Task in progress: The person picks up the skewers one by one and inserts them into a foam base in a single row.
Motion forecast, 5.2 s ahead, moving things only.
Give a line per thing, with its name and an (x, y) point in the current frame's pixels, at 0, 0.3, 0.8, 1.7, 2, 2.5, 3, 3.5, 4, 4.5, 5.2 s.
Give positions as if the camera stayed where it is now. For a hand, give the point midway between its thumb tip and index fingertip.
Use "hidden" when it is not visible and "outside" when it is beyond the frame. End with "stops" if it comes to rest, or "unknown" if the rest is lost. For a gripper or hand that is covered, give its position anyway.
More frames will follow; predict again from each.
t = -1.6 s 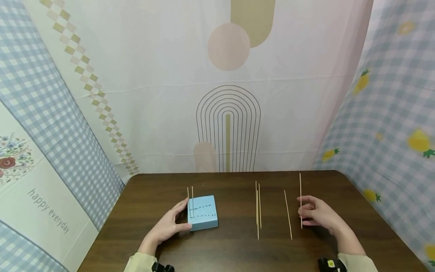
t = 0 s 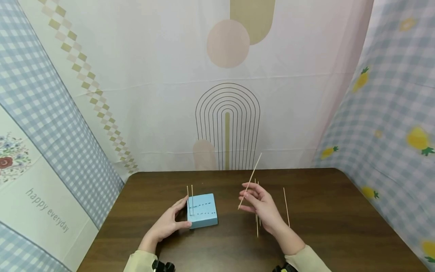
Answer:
thin bamboo skewer: (250, 181) (238, 181) (230, 181) (205, 183) (203, 189) (203, 188) (201, 193) (202, 193) (200, 198) stops
right hand: (244, 189) (233, 189) (224, 189) (201, 195) (200, 197) (200, 199) (198, 202) (199, 202) (199, 207) stops

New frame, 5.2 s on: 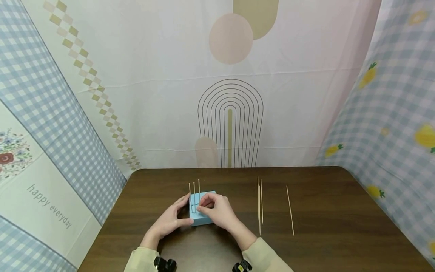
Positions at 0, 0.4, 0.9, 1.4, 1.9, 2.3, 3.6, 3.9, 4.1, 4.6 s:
right hand: (200, 206) (199, 206) (200, 207) (200, 207) (200, 207) (200, 207) (276, 200) (286, 201) (289, 202) (289, 203)

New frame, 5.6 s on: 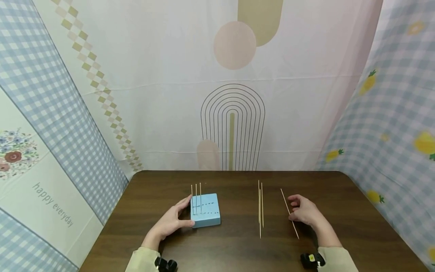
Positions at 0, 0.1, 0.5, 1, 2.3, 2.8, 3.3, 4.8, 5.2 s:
thin bamboo skewer: (290, 214) (290, 213) (291, 210) (288, 203) (286, 184) (284, 179) (260, 178) (212, 189) (211, 191)
right hand: (290, 208) (290, 207) (290, 207) (288, 198) (282, 188) (279, 183) (256, 184) (209, 198) (208, 198)

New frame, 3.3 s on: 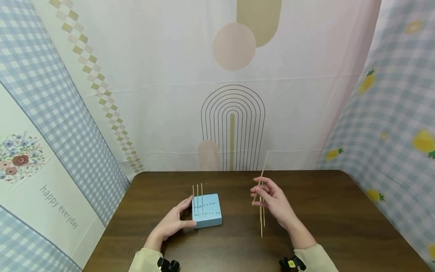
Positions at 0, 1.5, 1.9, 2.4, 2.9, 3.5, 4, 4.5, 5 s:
thin bamboo skewer: (260, 178) (212, 190) (212, 191) (210, 191) (210, 194) (207, 197) stops
right hand: (256, 184) (210, 198) (209, 198) (208, 199) (208, 202) (206, 205) stops

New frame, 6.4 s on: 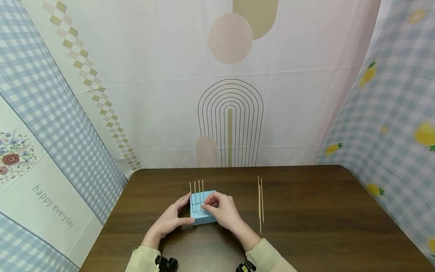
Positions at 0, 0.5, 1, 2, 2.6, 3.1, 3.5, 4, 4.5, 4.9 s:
right hand: (205, 205) (205, 204) (205, 205) (205, 205) (205, 206) (205, 206) (204, 206) (204, 205) (227, 196) (257, 193)

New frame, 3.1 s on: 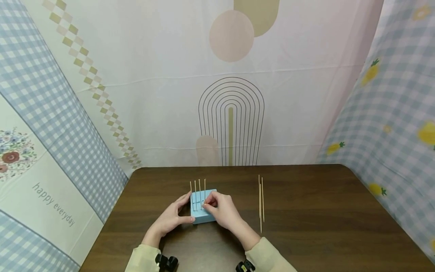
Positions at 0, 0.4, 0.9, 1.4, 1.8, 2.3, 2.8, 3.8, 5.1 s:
right hand: (206, 205) (204, 205) (204, 204) (227, 195) (257, 192) (265, 195) (264, 198) (267, 199) (269, 199)

